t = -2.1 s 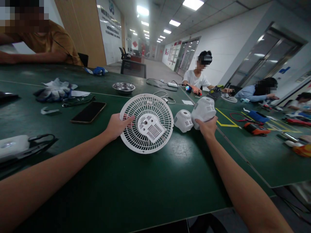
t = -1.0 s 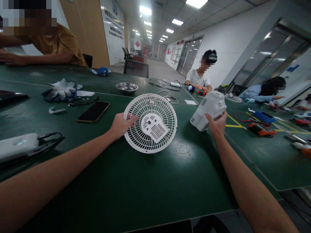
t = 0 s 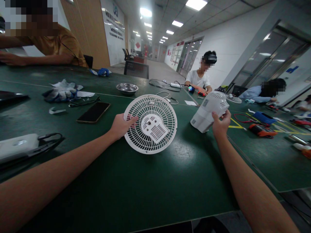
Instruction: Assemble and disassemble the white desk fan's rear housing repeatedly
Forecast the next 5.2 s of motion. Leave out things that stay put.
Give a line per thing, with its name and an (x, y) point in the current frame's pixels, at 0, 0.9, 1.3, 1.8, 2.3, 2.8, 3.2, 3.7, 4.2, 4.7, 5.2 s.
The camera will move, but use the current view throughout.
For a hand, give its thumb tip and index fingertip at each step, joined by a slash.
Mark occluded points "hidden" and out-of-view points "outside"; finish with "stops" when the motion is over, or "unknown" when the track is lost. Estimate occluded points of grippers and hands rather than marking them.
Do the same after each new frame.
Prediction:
round white fan grille with motor: (151, 124) (151, 124) (151, 124) (152, 124) (156, 131) (149, 137) (149, 138) (148, 140) (147, 145) (146, 148) (150, 143)
small white domed motor cover: (221, 104) (192, 105) (180, 117) (175, 115) (175, 115) (175, 115) (175, 118) (161, 118) (157, 127) stops
long white plastic fan housing: (208, 113) (201, 115) stops
left hand: (138, 118)/(136, 118) (138, 118)/(136, 118) (138, 118)/(137, 118) (139, 116)/(137, 118) (128, 105)/(138, 121) (142, 118)/(139, 124) (143, 120)/(138, 124) (141, 117)/(143, 114) (151, 138)/(152, 123) (152, 140)/(154, 126) (148, 136)/(156, 109)
right hand: (213, 112)/(222, 107) (193, 116)/(204, 107) (177, 125)/(185, 122) (171, 125)/(165, 129) (170, 131)/(178, 125) (166, 135)/(170, 125) (176, 127)/(184, 112) (170, 128)/(177, 111) (165, 139)/(169, 115) (161, 139)/(166, 114) (162, 143)/(166, 116)

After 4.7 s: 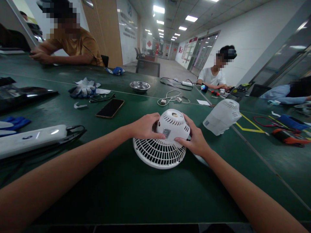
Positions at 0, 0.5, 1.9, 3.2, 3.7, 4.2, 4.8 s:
round white fan grille with motor: (159, 146) (163, 142) (165, 141) (170, 125) (161, 120) stops
small white domed motor cover: (173, 127) (172, 128) (174, 126) (197, 119) (199, 122) stops
long white plastic fan housing: (222, 116) (222, 116) (222, 116) (222, 116) (227, 118) (236, 106) (225, 111)
left hand: (166, 139)/(167, 125) (162, 134)/(170, 108) (167, 136)/(170, 110) (156, 118)/(155, 119) (150, 115)/(149, 116) stops
right hand: (175, 139)/(181, 113) (176, 143)/(181, 115) (177, 142)/(183, 114) (193, 125)/(200, 112) (220, 119)/(237, 107) (221, 115)/(238, 113) (217, 118)/(233, 114)

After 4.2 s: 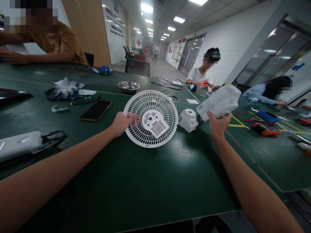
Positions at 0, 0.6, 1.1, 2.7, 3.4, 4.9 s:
round white fan grille with motor: (151, 119) (151, 119) (151, 119) (151, 119) (152, 119) (151, 133)
small white domed motor cover: (188, 120) (188, 120) (188, 120) (188, 120) (180, 116) (177, 115)
long white plastic fan housing: (219, 103) (210, 108) (210, 109) hidden (206, 112) (206, 112)

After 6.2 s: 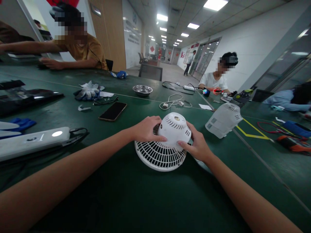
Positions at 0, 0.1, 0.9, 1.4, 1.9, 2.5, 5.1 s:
round white fan grille with motor: (160, 149) (160, 149) (161, 149) (164, 145) (166, 147) (167, 146) (164, 124)
small white domed motor cover: (174, 130) (174, 130) (175, 130) (174, 134) (175, 133) (177, 134) (202, 126)
left hand: (167, 140)/(166, 127) (167, 141)/(165, 128) (167, 141)/(165, 128) (164, 135)/(171, 118) (169, 150)/(177, 117) (171, 147)/(175, 117) (153, 120)/(152, 119)
right hand: (177, 142)/(181, 120) (177, 142)/(181, 120) (177, 143)/(181, 119) (176, 149)/(184, 118) (180, 150)/(181, 121) (176, 152)/(183, 119) (217, 124)/(231, 122)

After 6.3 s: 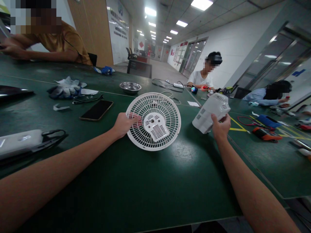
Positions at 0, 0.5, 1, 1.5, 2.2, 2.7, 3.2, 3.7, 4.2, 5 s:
round white fan grille with motor: (154, 122) (153, 121) (153, 121) (154, 122) (157, 124) (157, 131) (152, 138) (151, 137) (150, 142) (147, 152)
small white domed motor cover: hidden (224, 104) (230, 103) (184, 118) (178, 117) (178, 117) (178, 117) (177, 116) (162, 126) (160, 133)
right hand: (211, 114)/(222, 112) (214, 115)/(225, 110) (218, 114)/(238, 109) (180, 125)/(188, 120) (168, 129)/(161, 130) (172, 131)/(179, 118) (181, 124)/(189, 112) (187, 118)/(180, 115) (166, 138)/(172, 115) (164, 147)/(167, 116)

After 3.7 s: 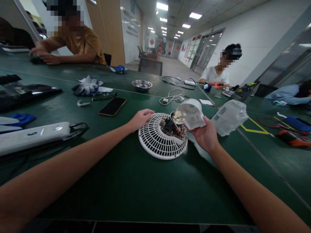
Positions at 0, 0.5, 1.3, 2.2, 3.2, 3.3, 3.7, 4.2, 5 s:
round white fan grille with motor: (163, 135) (162, 139) (160, 149) (166, 147) (168, 135) (168, 135) (176, 124) (165, 119) (163, 117)
small white domed motor cover: (191, 114) (177, 123) (174, 131) (175, 130) (182, 122) (182, 122) (183, 125) (201, 121) (200, 122)
left hand: (153, 116)/(156, 114) (166, 128)/(168, 117) (167, 141)/(170, 125) (173, 150)/(176, 110) (155, 114)/(158, 112) (153, 112)/(158, 112) (161, 116)/(160, 117) (154, 114)/(153, 115) (152, 113)/(151, 114)
right hand: (202, 117)/(193, 114) (179, 136)/(186, 113) (176, 145)/(181, 114) unknown

